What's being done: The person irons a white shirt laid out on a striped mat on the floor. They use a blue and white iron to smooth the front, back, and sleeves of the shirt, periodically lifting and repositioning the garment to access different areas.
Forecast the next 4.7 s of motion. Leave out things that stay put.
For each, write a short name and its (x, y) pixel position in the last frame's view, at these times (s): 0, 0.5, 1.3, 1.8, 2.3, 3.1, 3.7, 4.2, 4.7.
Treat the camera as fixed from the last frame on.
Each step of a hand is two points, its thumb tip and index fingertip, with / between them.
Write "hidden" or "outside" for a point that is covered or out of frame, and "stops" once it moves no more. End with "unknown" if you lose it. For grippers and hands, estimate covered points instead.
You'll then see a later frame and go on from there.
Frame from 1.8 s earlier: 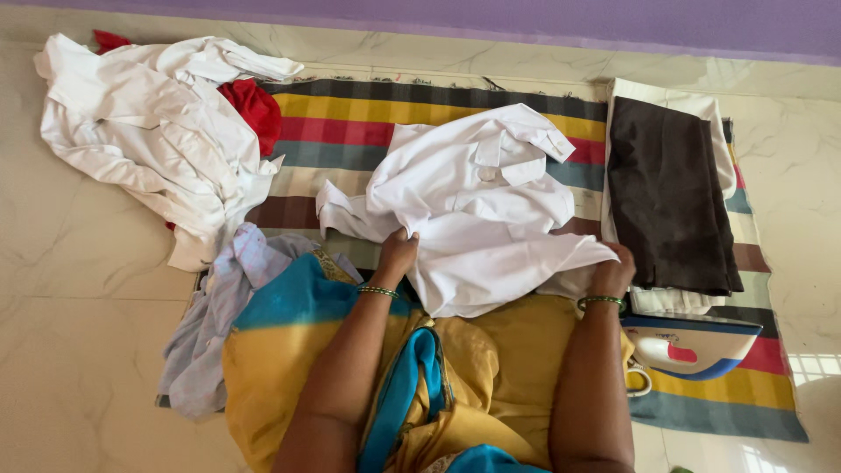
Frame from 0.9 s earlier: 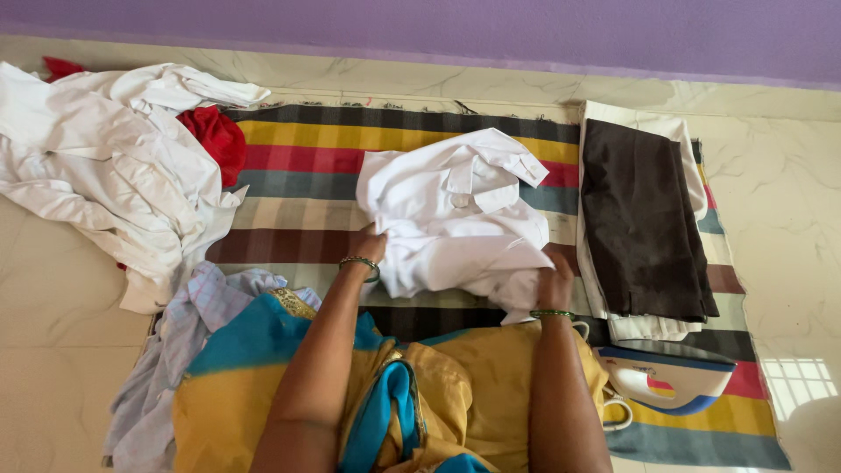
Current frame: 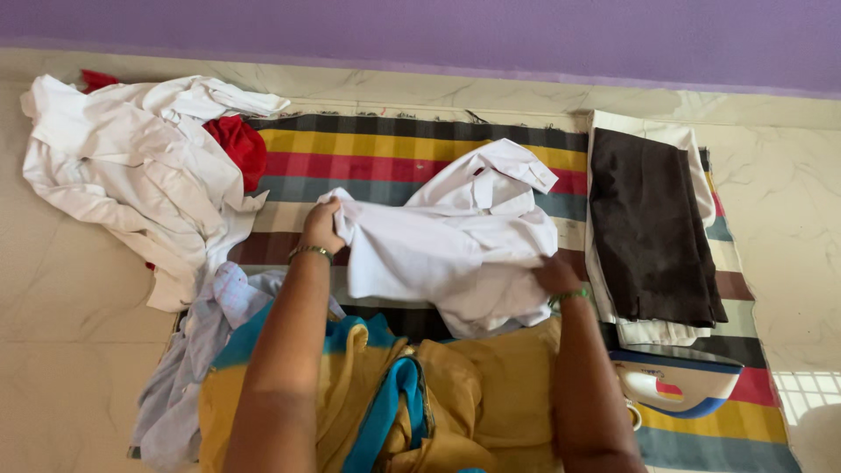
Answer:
white button-up shirt: (460, 239) (512, 52) (400, 199) (385, 187) (386, 192) (404, 205) (407, 206) (419, 210) (417, 205)
left hand: (338, 194)/(342, 190) outside (422, 279)/(411, 226) (385, 226)/(378, 216) (425, 244)/(420, 230) (470, 306)/(457, 313) (402, 308)/(387, 298) (399, 320)/(386, 313) (393, 323)/(380, 320)
right hand: (540, 262)/(541, 244) (701, 92)/(715, 74) (460, 278)/(453, 261) (465, 293)/(485, 276) (584, 235)/(595, 227) (482, 267)/(512, 253) (536, 262)/(545, 260) (478, 270)/(495, 253) (459, 338)/(460, 327)

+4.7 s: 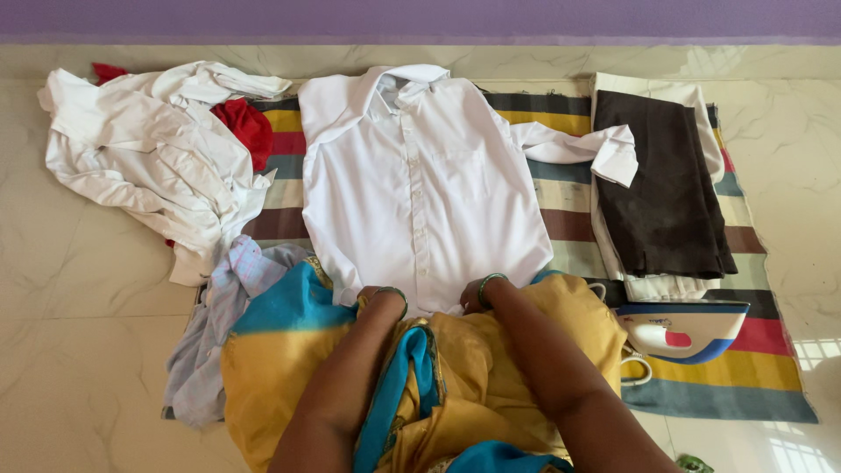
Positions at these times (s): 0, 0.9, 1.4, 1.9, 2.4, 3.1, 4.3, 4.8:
blue and white iron: (681, 331) (681, 331) (681, 331) (681, 331) (681, 331) (681, 331) (467, 239) (465, 236)
left hand: (399, 307)/(386, 305) (331, 255)/(299, 237) (304, 246)/(268, 236) (440, 295)/(443, 268) (433, 303)/(447, 273) (436, 308)/(446, 274) (436, 309)/(439, 273) (435, 309)/(439, 273)
right hand: (465, 319)/(466, 309) (524, 247)/(527, 239) (519, 253)/(529, 248) (505, 246)/(511, 240) (463, 288)/(470, 283) (695, 344)/(734, 346) (460, 230)/(469, 208) (466, 231)/(475, 205)

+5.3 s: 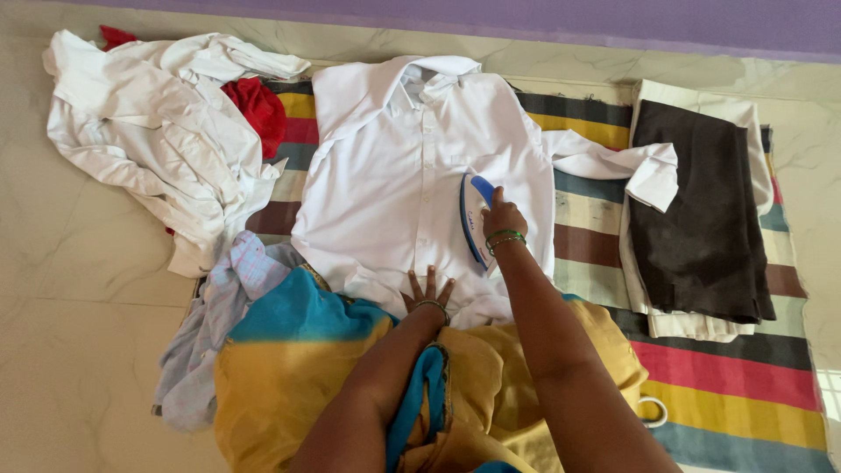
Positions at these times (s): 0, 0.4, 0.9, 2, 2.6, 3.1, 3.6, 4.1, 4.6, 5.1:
blue and white iron: (482, 221) (491, 251) (494, 235) (490, 246) (488, 218) (490, 234) (490, 239) (489, 215) (490, 229) (490, 248)
right hand: (483, 212)/(502, 188) (493, 243)/(516, 219) (497, 226)/(518, 205) (495, 237)/(512, 213) (492, 208)/(509, 184) (498, 226)/(513, 199) (499, 233)/(513, 207) (495, 209)/(511, 183) (500, 221)/(512, 192) (501, 241)/(515, 214)

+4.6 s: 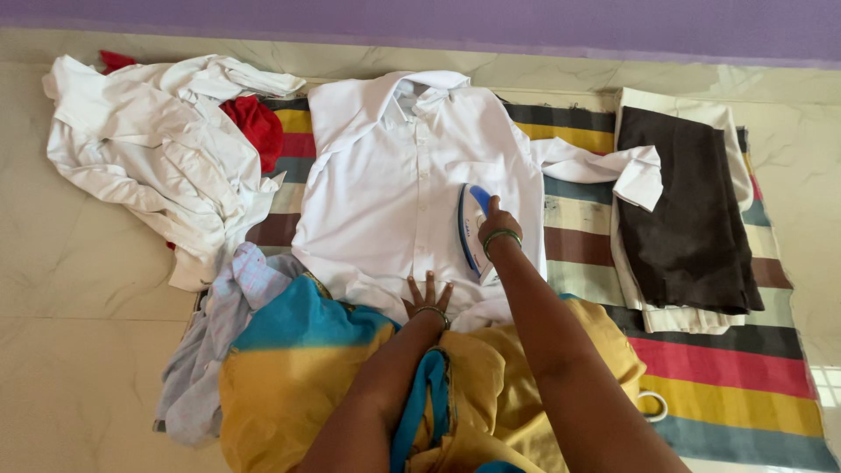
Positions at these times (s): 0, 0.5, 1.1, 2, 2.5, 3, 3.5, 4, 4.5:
blue and white iron: (480, 231) (481, 248) (482, 220) (481, 239) (479, 246) (479, 220) (483, 224) (478, 252) (477, 234)
right hand: (488, 224)/(499, 196) (490, 242)/(502, 216) (490, 212)/(501, 187) (491, 233)/(500, 206) (490, 239)/(500, 213) (488, 214)/(498, 189) (490, 218)/(500, 190) (488, 246)/(499, 219) (487, 227)/(496, 200)

